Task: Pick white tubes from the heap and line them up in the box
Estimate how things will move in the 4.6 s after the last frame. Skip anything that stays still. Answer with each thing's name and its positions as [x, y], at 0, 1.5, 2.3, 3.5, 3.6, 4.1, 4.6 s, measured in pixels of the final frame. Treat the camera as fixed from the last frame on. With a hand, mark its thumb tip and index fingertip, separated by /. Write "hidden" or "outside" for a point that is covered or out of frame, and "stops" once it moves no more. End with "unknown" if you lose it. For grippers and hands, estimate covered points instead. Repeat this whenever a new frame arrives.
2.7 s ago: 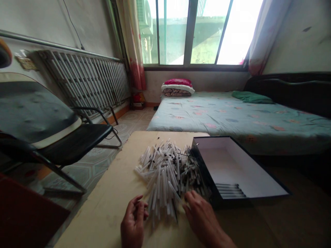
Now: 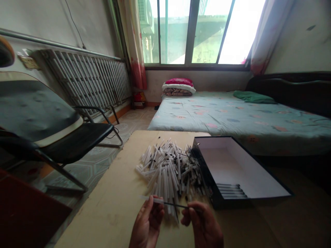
left hand: [155, 199]/[155, 197] [158, 202]/[158, 199] [160, 201]/[158, 201] [165, 205]/[163, 204] stops
right hand: [192, 209]/[189, 207] [189, 199]/[186, 202] [178, 206]/[176, 202] [176, 207]/[176, 223] [177, 208]/[175, 222] [174, 211]/[173, 215] [175, 211]/[173, 222]

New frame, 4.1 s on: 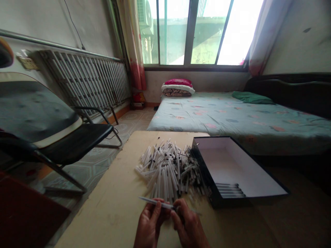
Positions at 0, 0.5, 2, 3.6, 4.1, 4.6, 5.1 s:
white pen tube: [157, 203] [158, 204] [202, 183] [176, 215] [176, 215] [198, 196] [223, 178]
left hand: [164, 203]/[162, 202] [164, 203]/[163, 203] [191, 217]/[198, 213] [167, 201]/[166, 208] [168, 201]/[171, 206] [158, 195]/[160, 193] [147, 196]/[146, 193]
right hand: [174, 210]/[172, 214] [175, 210]/[173, 221] [208, 197]/[204, 195] unknown

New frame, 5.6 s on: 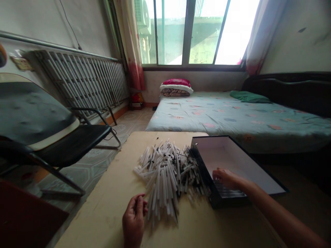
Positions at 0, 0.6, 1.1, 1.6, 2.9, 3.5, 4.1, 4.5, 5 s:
white pen tube: hidden [178, 167] [178, 168] [153, 195] [143, 194] [143, 196] [144, 199] [157, 207] [150, 203]
left hand: [144, 198]/[144, 196] [144, 198]/[144, 196] [150, 198]/[149, 196] [159, 194]/[161, 192] [143, 194]/[144, 192] [143, 194]/[144, 194] [146, 197]/[146, 196] [159, 204]/[160, 204] [152, 204]/[153, 201]
right hand: [222, 180]/[215, 181] [193, 178]/[191, 178] [182, 177]/[182, 179] [172, 198]/[171, 202] [180, 220]/[176, 224] [181, 222]/[178, 225] [181, 212]/[176, 215] [178, 206]/[171, 206] [184, 199]/[179, 200]

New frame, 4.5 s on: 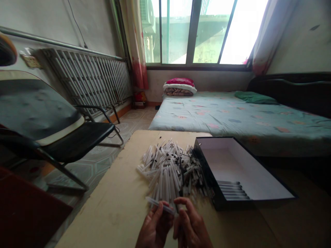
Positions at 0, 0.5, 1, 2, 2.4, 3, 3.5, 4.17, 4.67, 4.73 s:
white pen tube: [160, 205] [153, 202] [153, 202] [159, 204] [158, 202] [161, 201] [160, 201] [162, 203] [165, 208] [168, 208]
left hand: [162, 203]/[163, 203] [155, 203]/[156, 200] [160, 201]/[159, 199] [167, 204]/[166, 203] [165, 203]/[165, 201] [167, 201]/[167, 200] [165, 201]/[166, 200] [166, 203]/[167, 202] [174, 210]/[175, 211] [178, 213]/[179, 215]
right hand: [182, 206]/[174, 205] [187, 199]/[182, 199] [181, 203]/[181, 206] [177, 207]/[177, 216] [177, 209]/[175, 214] [178, 207]/[177, 221] [177, 208]/[175, 215] [176, 208]/[177, 221] [179, 210]/[176, 221] [179, 213]/[175, 211]

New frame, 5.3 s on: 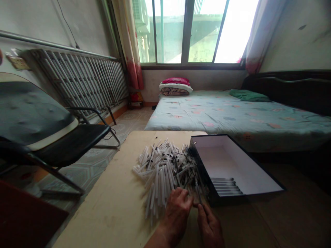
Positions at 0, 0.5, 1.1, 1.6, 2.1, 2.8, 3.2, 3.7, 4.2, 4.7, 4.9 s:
white pen tube: [198, 191] [198, 192] [173, 211] [172, 212] [170, 212] [219, 169] [221, 177] stops
white pen tube: hidden hidden hidden hidden hidden hidden hidden hidden hidden [164, 186] [151, 195]
clear pen cap: hidden [188, 197] [164, 204] [165, 206] [164, 205] [210, 167] hidden hidden hidden hidden hidden
left hand: [191, 204]/[194, 203] [184, 199]/[189, 197] [162, 198]/[162, 200] [164, 199]/[165, 203] [162, 199]/[164, 201] [140, 195]/[142, 194] [141, 195]/[142, 195] [141, 196]/[143, 196] [141, 196]/[143, 196] [151, 198]/[150, 195] [156, 194]/[157, 193]
right hand: [198, 207]/[193, 206] [200, 206]/[195, 206] [179, 220]/[176, 225] [178, 223]/[175, 222] [175, 215]/[171, 234] [230, 171]/[225, 172] [224, 176]/[219, 178] [220, 173]/[216, 176] [178, 185]/[178, 188] [169, 196]/[170, 203] [161, 207]/[164, 214]

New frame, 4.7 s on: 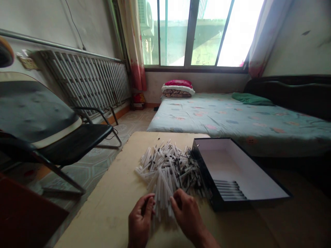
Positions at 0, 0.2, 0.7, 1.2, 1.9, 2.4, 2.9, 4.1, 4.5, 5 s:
white pen tube: [168, 187] [154, 196] [148, 198] [149, 196] [153, 200] [141, 200] [99, 204] [141, 191] [146, 193] [148, 194]
white pen tube: hidden hidden hidden hidden [121, 221] [109, 231] hidden hidden hidden hidden
thin black ink refill: hidden hidden hidden [178, 191] [169, 213] hidden hidden hidden hidden hidden
left hand: [155, 199]/[154, 196] [160, 196]/[161, 194] [152, 195]/[153, 197] [148, 192]/[149, 193] [153, 196]/[154, 197] [141, 201]/[142, 197] [97, 205]/[101, 200] [144, 190]/[143, 189] [149, 193]/[149, 190] [150, 194]/[152, 192]
right hand: [173, 198]/[174, 205] [164, 209]/[167, 216] [182, 189]/[182, 189] [179, 203]/[178, 209] [173, 219]/[172, 220] [186, 197]/[182, 200] [186, 195]/[180, 197] [165, 205]/[161, 204] [162, 200]/[160, 200] [165, 195]/[163, 210]

